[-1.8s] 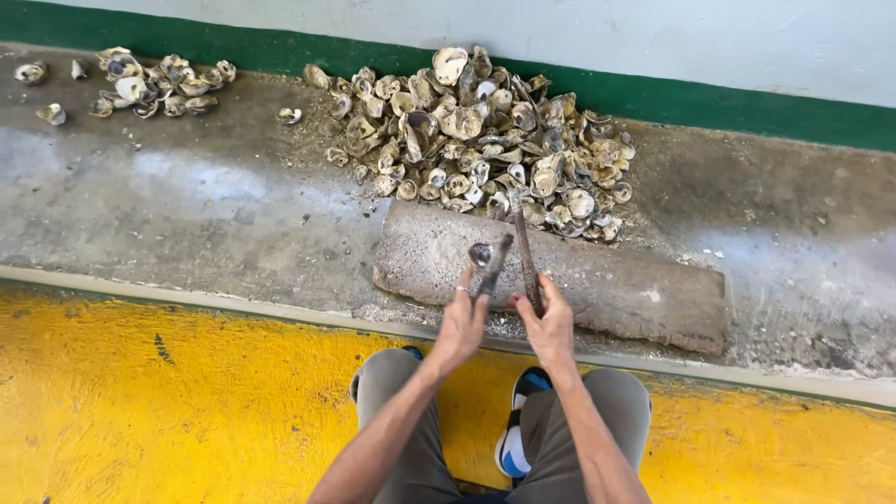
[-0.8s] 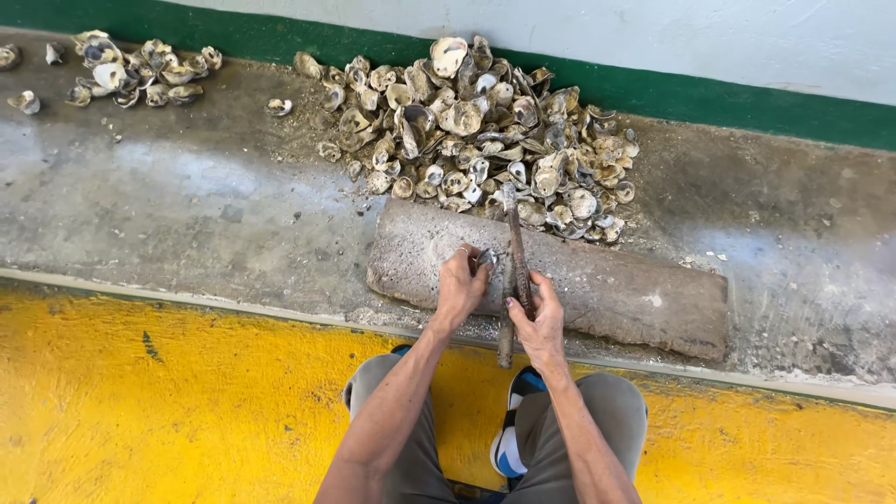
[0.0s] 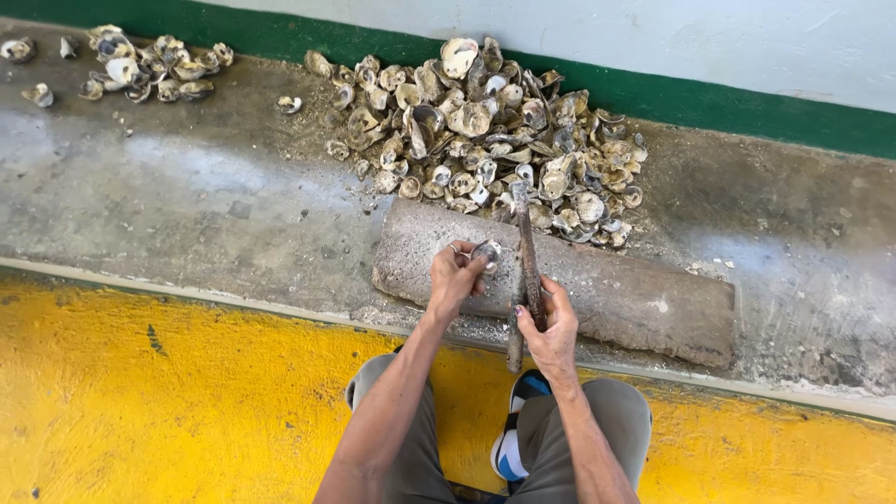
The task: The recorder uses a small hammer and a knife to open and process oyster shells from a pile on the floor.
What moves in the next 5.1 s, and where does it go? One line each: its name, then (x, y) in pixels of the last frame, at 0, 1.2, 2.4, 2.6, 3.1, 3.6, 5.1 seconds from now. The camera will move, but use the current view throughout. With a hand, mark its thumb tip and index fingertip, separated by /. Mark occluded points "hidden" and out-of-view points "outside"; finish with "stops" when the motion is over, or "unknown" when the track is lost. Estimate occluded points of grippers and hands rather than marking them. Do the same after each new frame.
small dark oyster shell: (484, 253) (474, 257) (226, 78) stops
small round pale oyster shell: (410, 186) (410, 186) (410, 186) (409, 187) (407, 189) (437, 171) (489, 263)
left hand: (481, 259)/(478, 254) (463, 257)/(461, 246) (399, 185)/(401, 177) (419, 196)/(418, 189) (401, 190)/(406, 182) (446, 185)/(442, 175) (477, 253)/(476, 251)

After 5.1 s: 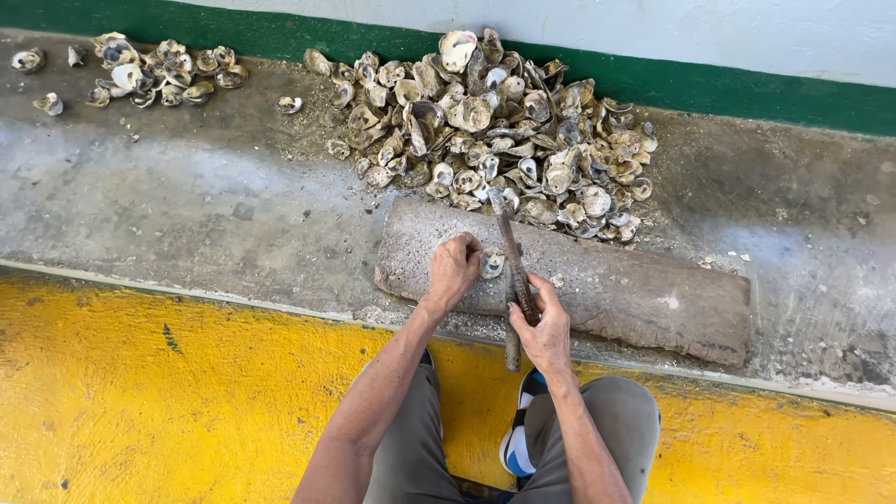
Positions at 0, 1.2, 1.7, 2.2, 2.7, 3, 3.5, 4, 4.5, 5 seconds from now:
small hammer with rusty handle: (512, 256) (526, 268) (553, 243) (554, 246) (552, 238) (519, 274) (522, 253) (525, 252) (529, 251) (517, 258)
gray metal shucking knife: (512, 311) (475, 279) (474, 280) (474, 278) (474, 276) (472, 279) (519, 311) (515, 313) (520, 312) (512, 315)
small round pale oyster shell: (490, 263) (490, 273) (490, 273) (490, 273) (490, 273) (490, 273) (490, 273) (493, 267) (473, 265) (260, 79)
left hand: (478, 252)/(477, 250) (463, 295)/(466, 267) (462, 296)/(464, 268) (459, 296)/(463, 268) (459, 294)/(463, 266) (461, 295)/(462, 267) (497, 317)/(502, 291) (495, 262)/(491, 254) (464, 260)/(460, 249) (307, 128)/(259, 114)
right hand: (512, 306)/(527, 276) (542, 315)/(544, 274) (568, 304)/(580, 263) (569, 309)/(577, 269) (563, 303)/(574, 267) (535, 317)/(539, 280) (511, 303)/(524, 279) (508, 309)/(523, 276) (511, 305)/(528, 277) (504, 310)/(519, 281)

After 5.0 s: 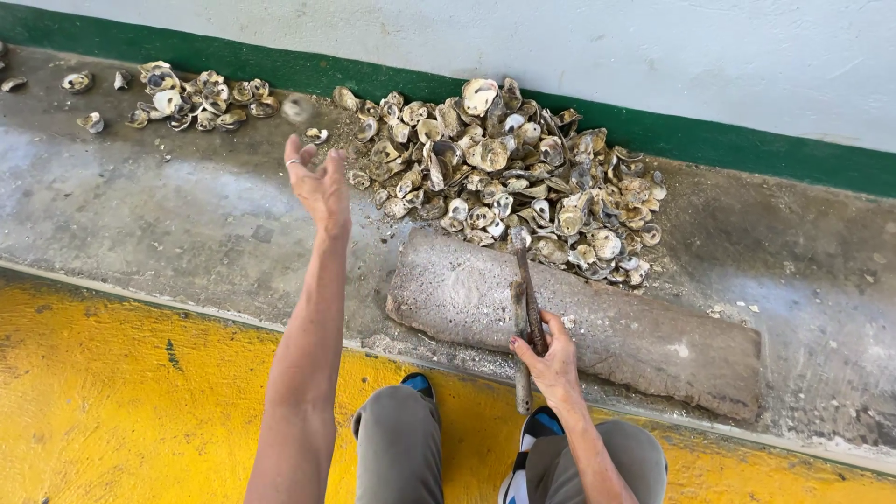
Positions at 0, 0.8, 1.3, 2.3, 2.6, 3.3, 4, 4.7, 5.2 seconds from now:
small hammer with rusty handle: (529, 291) (529, 286) (563, 273) (521, 294) (519, 293) (545, 288) (549, 249) (540, 297) (542, 300)
gray metal shucking knife: (521, 347) (523, 340) (547, 336) (519, 351) (515, 348) (478, 313) (495, 307) stops
small round pale oyster shell: (297, 108) (255, 116) stops
blue-gray oyster shell: hidden (427, 178) (528, 302) (506, 307) (513, 319) stops
left hand: (339, 154)/(295, 139) (420, 194)/(411, 182) (496, 294)/(500, 287) (486, 295)/(487, 288) (520, 385)/(502, 331) (464, 341)/(465, 309) (485, 328)/(485, 295) stops
right hand: (513, 341)/(529, 314) (516, 334)/(531, 308) (547, 325)/(557, 302) (513, 341)/(524, 317) (510, 341)/(521, 315) (524, 332)/(540, 315) (542, 294)/(555, 274) (554, 341)/(560, 299) (557, 349)/(558, 314)

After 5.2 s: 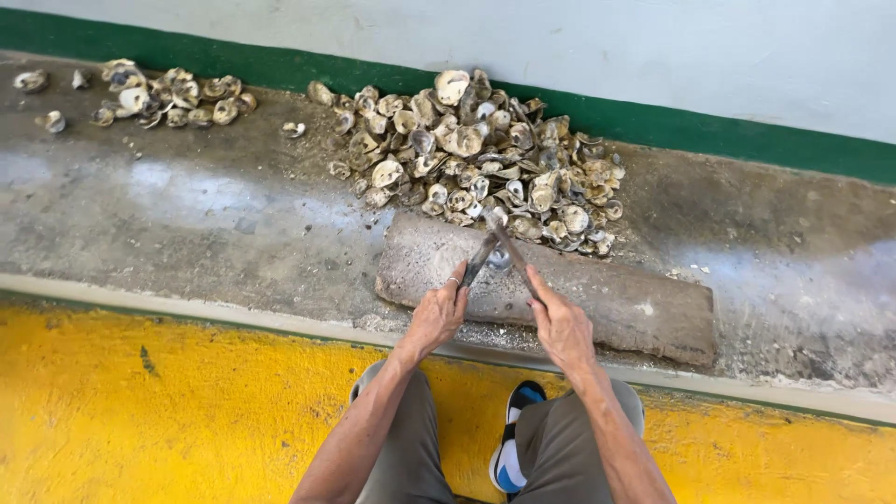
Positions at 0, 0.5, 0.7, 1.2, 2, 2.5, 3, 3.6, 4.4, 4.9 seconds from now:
small hammer with rusty handle: (515, 258) (511, 234) (518, 238) (502, 240) (519, 236) (518, 229) (519, 232) (520, 234) (517, 232) (510, 233)
gray metal shucking knife: (475, 265) (475, 257) (476, 261) (490, 270) (510, 283) (512, 284) (511, 284) (515, 285) (512, 287) (507, 285)
blue-gray oyster shell: (498, 258) (498, 258) (498, 258) (498, 258) (499, 232) (485, 236) (458, 244) (319, 165) (143, 136) (143, 136)
cream-white oval oyster shell: (386, 172) (386, 172) (386, 172) (386, 172) (386, 172) (386, 172) (386, 172) (386, 172) (383, 167) (426, 180)
left hand: (464, 284)/(461, 255) (465, 286)/(461, 256) (466, 284)/(461, 254) (490, 297)/(471, 268) (495, 261)/(489, 229) (487, 256)/(476, 228) (459, 263)/(448, 233) (331, 170)/(307, 175) (383, 182)/(359, 166) (410, 186)/(402, 178)
right hand: (531, 302)/(530, 268) (533, 290)/(535, 252) (532, 292)/(538, 262) (500, 288)/(516, 256) (509, 282)/(523, 253) stops

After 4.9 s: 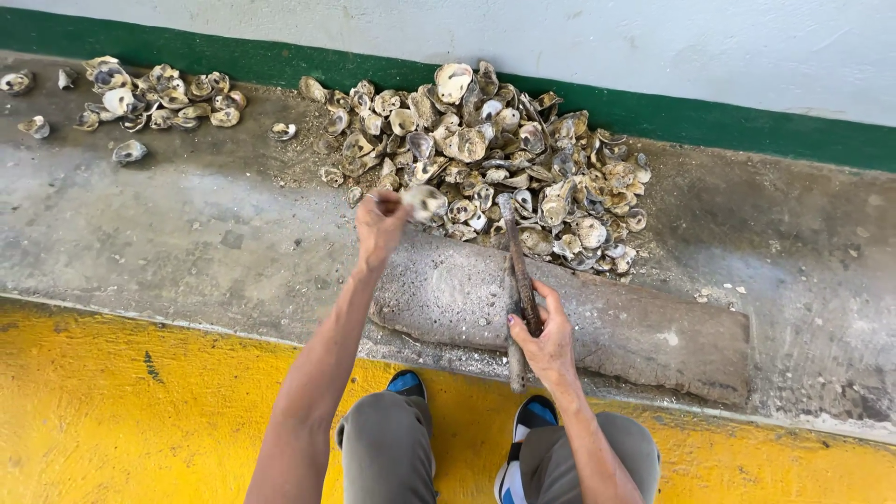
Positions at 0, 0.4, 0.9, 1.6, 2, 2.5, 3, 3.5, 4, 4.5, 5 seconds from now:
small hammer with rusty handle: (518, 265) (566, 243) (518, 264) (502, 270) (511, 277) (555, 264) (537, 285) (542, 277) (521, 278) (526, 276) (534, 276)
gray metal shucking knife: (514, 323) (554, 317) (519, 326) (506, 333) (507, 332) (485, 312) (483, 317) (480, 313) (491, 314) (522, 340) (531, 343)
cream-white oval oyster shell: (424, 203) (506, 279) (501, 277) (505, 276) (512, 295) (512, 295) (512, 295) (512, 295) (512, 295) (512, 295) (511, 284)
left hand: (407, 207)/(399, 198) (487, 276)/(488, 270) (475, 278)/(474, 270) (478, 289)/(479, 274) (520, 371)/(496, 324) (475, 349)/(470, 315) (469, 347)/(474, 317) (467, 343)/(469, 316) (488, 349)/(489, 325) (483, 277)/(488, 272) (499, 278)/(497, 273)
right hand: (512, 319)/(531, 285) (555, 313)/(571, 278) (518, 320)/(532, 282) (504, 330)/(520, 289) (506, 324)/(522, 291) (570, 332)/(584, 293) (555, 344)/(562, 305) (560, 341)/(568, 304) (519, 328)/(527, 311) (517, 328)/(529, 310) (525, 331)/(540, 307)

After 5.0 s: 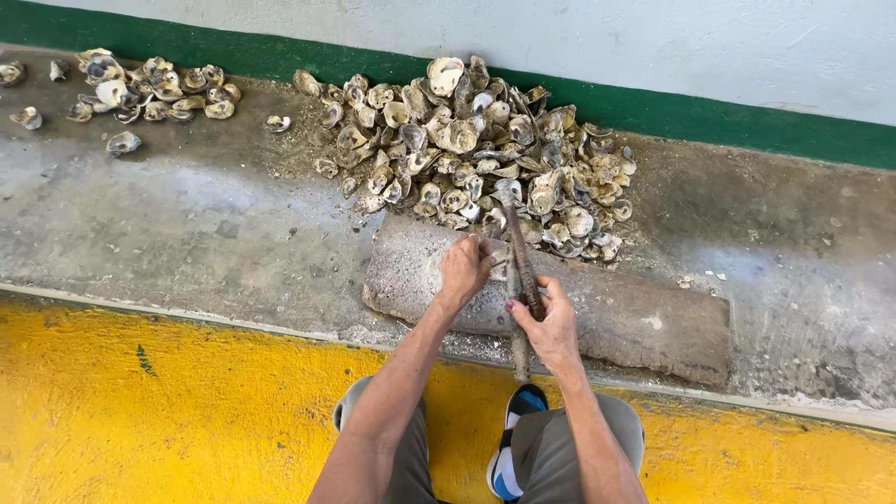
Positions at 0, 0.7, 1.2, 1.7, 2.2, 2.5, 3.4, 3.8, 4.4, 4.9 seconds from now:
small hammer with rusty handle: (519, 252) (522, 247) (528, 247) (528, 248) (528, 252) (522, 250) (552, 239) (520, 245) (497, 249) (487, 250)
gray metal shucking knife: (517, 316) (517, 316) (518, 316) (518, 318) (517, 318) (513, 319) (535, 314) (515, 315) (497, 313) (480, 311)
cream-white oval oyster shell: (497, 262) (455, 282) (180, 114) (126, 113) stops
white and tan pointed oyster shell: hidden hidden hidden hidden (358, 132) (386, 141) (488, 253) (493, 253) (486, 258) (499, 258)
left hand: (486, 257)/(484, 253) (442, 272)/(442, 262) (178, 149)/(130, 124) (348, 159)/(318, 127) (366, 150)/(350, 132) (384, 153)/(373, 138) (476, 248)/(475, 241) (472, 257)/(479, 245) (469, 261)/(476, 249) (488, 337)/(463, 288)
right hand: (511, 304)/(525, 282) (512, 300)/(527, 282) (516, 296)/(527, 281) (517, 298)/(531, 281) (514, 302)/(530, 285) (508, 302)/(526, 283) (535, 293)/(548, 275) (510, 298)/(525, 278) (492, 300)/(509, 278) (496, 295)/(499, 284)

